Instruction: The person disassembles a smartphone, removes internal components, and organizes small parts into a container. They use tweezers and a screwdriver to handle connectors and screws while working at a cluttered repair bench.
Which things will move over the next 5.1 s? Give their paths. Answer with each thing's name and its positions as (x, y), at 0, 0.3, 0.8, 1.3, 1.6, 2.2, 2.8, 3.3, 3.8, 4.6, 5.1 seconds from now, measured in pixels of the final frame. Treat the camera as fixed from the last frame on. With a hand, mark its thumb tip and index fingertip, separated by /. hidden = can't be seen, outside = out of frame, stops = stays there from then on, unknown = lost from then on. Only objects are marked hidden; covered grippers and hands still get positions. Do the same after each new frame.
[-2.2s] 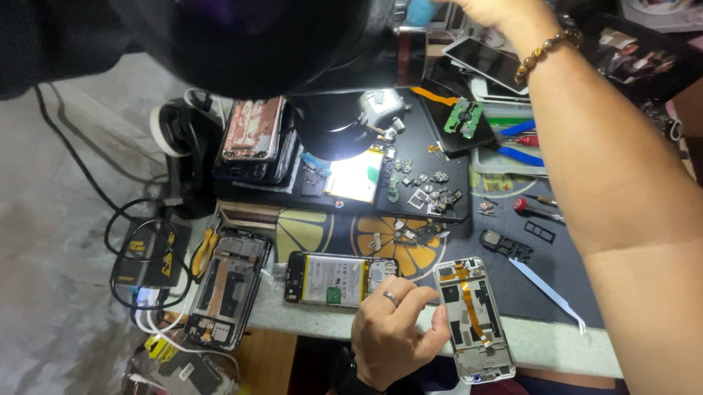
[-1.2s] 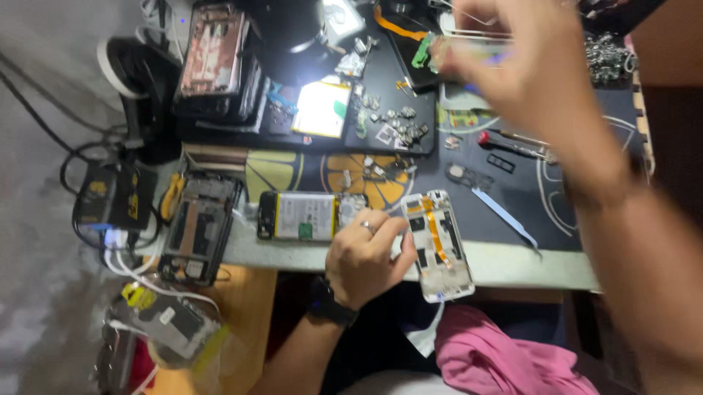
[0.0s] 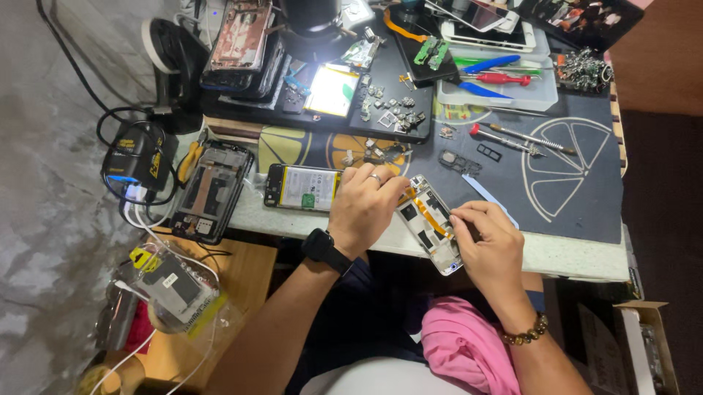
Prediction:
orange flex cable: (426, 214) (426, 215) (426, 214) (423, 208) (424, 208) (418, 202) (421, 185) (419, 179) (419, 182) (412, 180) (412, 180)
left hand: (402, 191)/(406, 183) (402, 189)/(402, 186) (406, 190)/(403, 186) (409, 219)/(406, 213) (412, 226)/(410, 219) (421, 215)/(421, 204) (415, 200)/(412, 196) (413, 199)/(412, 194) (409, 198)/(409, 194) (405, 194)/(408, 187) (405, 193)/(405, 189)
right hand: (455, 217)/(456, 210) (454, 218)/(455, 211) (456, 216)/(456, 209) (455, 240)/(448, 227) (450, 225)/(451, 218) (441, 200)/(442, 198) (431, 205)/(436, 193) (425, 208)/(430, 194) (423, 210)/(430, 195) (423, 211)/(426, 203) (424, 212)/(427, 204)

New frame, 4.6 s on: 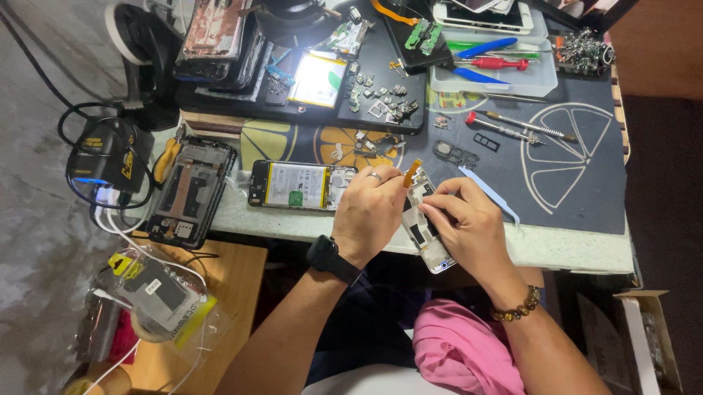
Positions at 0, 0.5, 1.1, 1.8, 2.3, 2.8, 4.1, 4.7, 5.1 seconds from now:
light blue tweezers: (490, 193) (490, 193) (490, 193) (490, 193) (490, 193) (490, 193) (476, 193) (437, 197) (434, 196)
orange flex cable: (411, 176) (411, 175) (412, 190) (413, 184) (414, 184) (414, 197) (421, 211) (414, 200) (413, 199)
left hand: (404, 190)/(406, 183) (403, 189)/(404, 185) (388, 218)/(406, 205) (392, 218)/(404, 207) (393, 220)/(403, 207) (395, 214)/(404, 203) (406, 197)/(405, 194) (414, 221)/(415, 203) (413, 218)/(415, 203)
right hand: (423, 208)/(426, 199) (424, 209)/(427, 200) (418, 202)/(416, 182) (413, 191)/(422, 189) (415, 188)/(420, 183) (429, 215)/(423, 209) (458, 192)/(458, 183) (456, 211)/(443, 192) (448, 210)/(434, 186)

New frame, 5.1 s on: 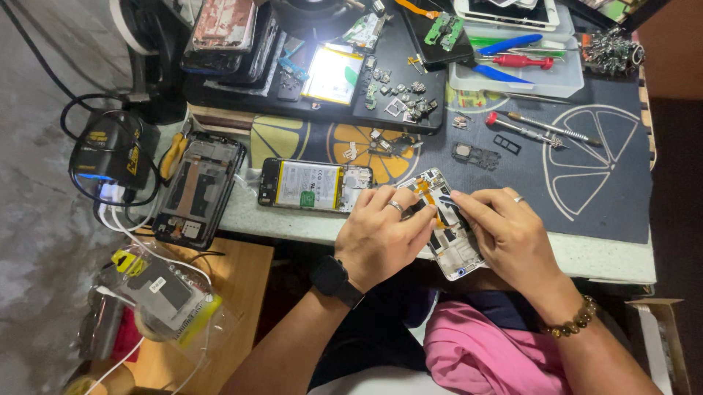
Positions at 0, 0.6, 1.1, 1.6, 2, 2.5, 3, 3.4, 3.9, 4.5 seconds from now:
light blue tweezers: (454, 202) (451, 204) (451, 206) (449, 202) (452, 207) (531, 155) (495, 192) (492, 189) (507, 204) (507, 204)
orange flex cable: (432, 205) (432, 206) (432, 206) (436, 211) (436, 213) (434, 210) (438, 211) (437, 214) (442, 217) (440, 210)
left hand: (431, 225)/(434, 210) (430, 224)/(433, 209) (430, 222)/(432, 209) (430, 223)/(432, 210) (428, 225)/(431, 213) (426, 225)/(429, 212) (429, 197)/(427, 192) (424, 196)/(422, 197) (426, 198)/(426, 193) (428, 198)/(418, 198)
right hand: (468, 217)/(454, 192) (462, 214)/(459, 199) (461, 216)/(461, 203) (456, 214)/(460, 199) (455, 217)/(461, 206) (514, 174)/(530, 171) (495, 207)/(502, 193) (476, 224)/(467, 200) (453, 223)/(447, 200) (453, 223)/(445, 202)

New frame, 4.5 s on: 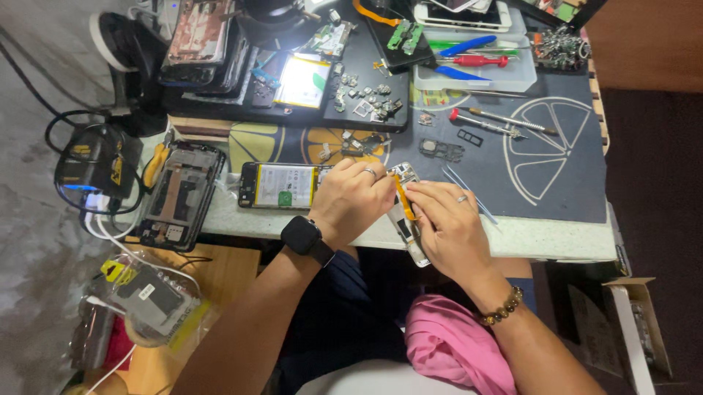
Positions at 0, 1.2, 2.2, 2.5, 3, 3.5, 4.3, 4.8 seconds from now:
left hand: (392, 189)/(384, 190) (419, 215)/(410, 209) (384, 189)/(382, 182) (384, 189)/(380, 182) (383, 188)/(379, 183) (385, 188)/(379, 190) (369, 190)/(375, 176) (378, 211)/(373, 206)
right hand: (417, 211)/(408, 192) (424, 227)/(418, 203) (423, 186)/(422, 180) (401, 193)/(401, 185) (396, 185)/(407, 180) (403, 183)/(410, 185) (493, 166)/(501, 171) (403, 211)/(398, 195)

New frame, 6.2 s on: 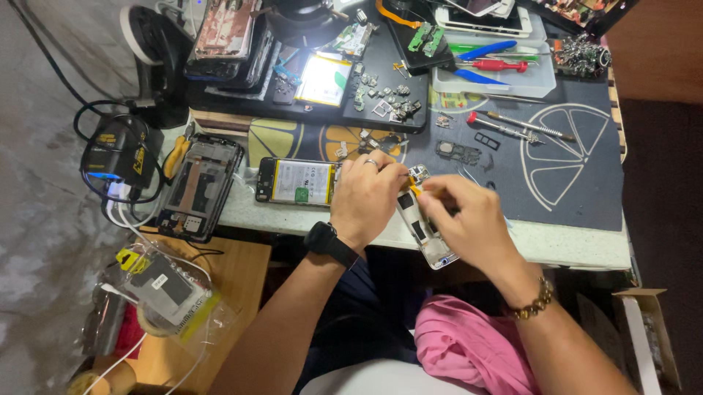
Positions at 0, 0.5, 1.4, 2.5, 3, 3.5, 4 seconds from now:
white phone frame: (425, 217) (422, 218) (425, 219) (431, 217) (431, 227) stops
light blue tweezers: (472, 179) (472, 179) (472, 179) (425, 184) (425, 187) (430, 194) (427, 197)
orange flex cable: (415, 189) (412, 190) (416, 197) (407, 170) (423, 187) (415, 180) (415, 182)
left hand: (405, 180)/(405, 173) (396, 179)/(401, 174) (400, 179)/(400, 170) (406, 190)/(403, 187) (402, 196)/(403, 175) (406, 193)/(407, 190) (408, 199)/(413, 192)
right hand: (424, 199)/(427, 186) (415, 179)/(420, 176) (430, 175)/(426, 173) (452, 210)/(449, 197) (448, 208)/(450, 198) (452, 212)/(455, 204) (445, 213)/(450, 204)

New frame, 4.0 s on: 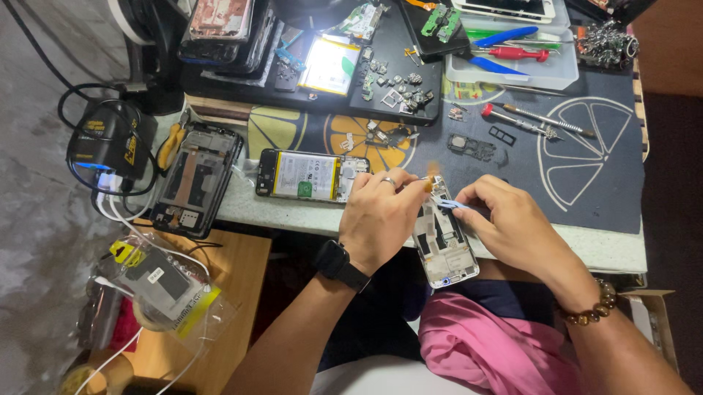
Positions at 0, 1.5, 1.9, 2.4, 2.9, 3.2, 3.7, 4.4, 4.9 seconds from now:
light blue tweezers: (453, 204) (464, 194) (519, 201) stops
orange flex cable: (429, 179) (416, 193) (417, 193) (424, 199) (416, 199) (414, 206) (421, 203) (438, 203) (470, 225)
left hand: (421, 197)/(427, 190) (419, 202)/(415, 180) (418, 203)/(413, 189) (413, 215)/(406, 209) (415, 218)/(404, 211) (421, 226)/(407, 209) (423, 225)/(405, 213) (423, 221)/(406, 210) (453, 211)/(445, 182)
right hand: (458, 212)/(463, 202) (472, 202)/(477, 190) (451, 205)/(449, 184) (438, 201)/(435, 196) (425, 191)/(430, 180) (424, 195)/(425, 186) (427, 186)/(429, 185) (442, 183)/(438, 184) (471, 205)/(475, 200)

